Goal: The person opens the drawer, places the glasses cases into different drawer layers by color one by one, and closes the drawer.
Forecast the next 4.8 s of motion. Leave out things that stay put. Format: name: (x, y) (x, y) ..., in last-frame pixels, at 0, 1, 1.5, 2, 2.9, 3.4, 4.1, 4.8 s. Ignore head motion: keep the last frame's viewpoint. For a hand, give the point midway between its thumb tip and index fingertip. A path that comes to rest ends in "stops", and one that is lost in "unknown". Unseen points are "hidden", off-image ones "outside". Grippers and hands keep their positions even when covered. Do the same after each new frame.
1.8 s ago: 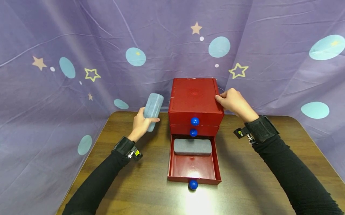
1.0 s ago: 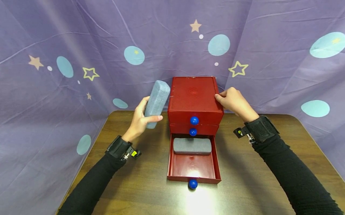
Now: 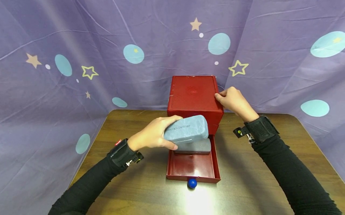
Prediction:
light blue glasses case: (187, 130) (196, 148) (195, 155) (193, 158) (193, 161) stops
left hand: (184, 135) (193, 151) (194, 157) (193, 162) (196, 163) (195, 166) stops

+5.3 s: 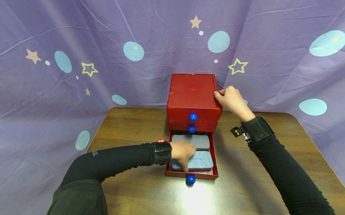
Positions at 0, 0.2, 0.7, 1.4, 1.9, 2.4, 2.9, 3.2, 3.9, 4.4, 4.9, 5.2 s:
left hand: (193, 164) (193, 164) (191, 166) (191, 167) (190, 167) (195, 160) (208, 165) (209, 177) (206, 190) (200, 197) (196, 194) (195, 193)

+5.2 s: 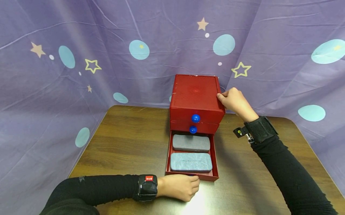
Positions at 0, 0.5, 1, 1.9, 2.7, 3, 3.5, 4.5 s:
light blue glasses case: (191, 162) (191, 162) (192, 160) (191, 151) (191, 145) (191, 143) (190, 139) (191, 136)
red drawer with blue knob: (192, 157) (192, 157) (193, 156) (192, 149) (191, 144) (191, 142) (191, 140) (191, 137)
left hand: (195, 194) (194, 195) (196, 191) (194, 179) (193, 170) (193, 166) (193, 161) (194, 152)

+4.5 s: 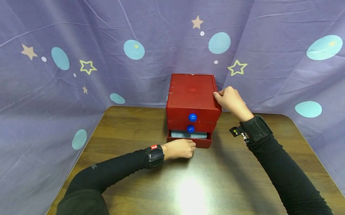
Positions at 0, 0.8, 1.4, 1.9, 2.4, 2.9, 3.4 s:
left hand: (192, 151) (192, 146) (192, 145) (192, 145) (192, 144) (193, 146) (195, 150)

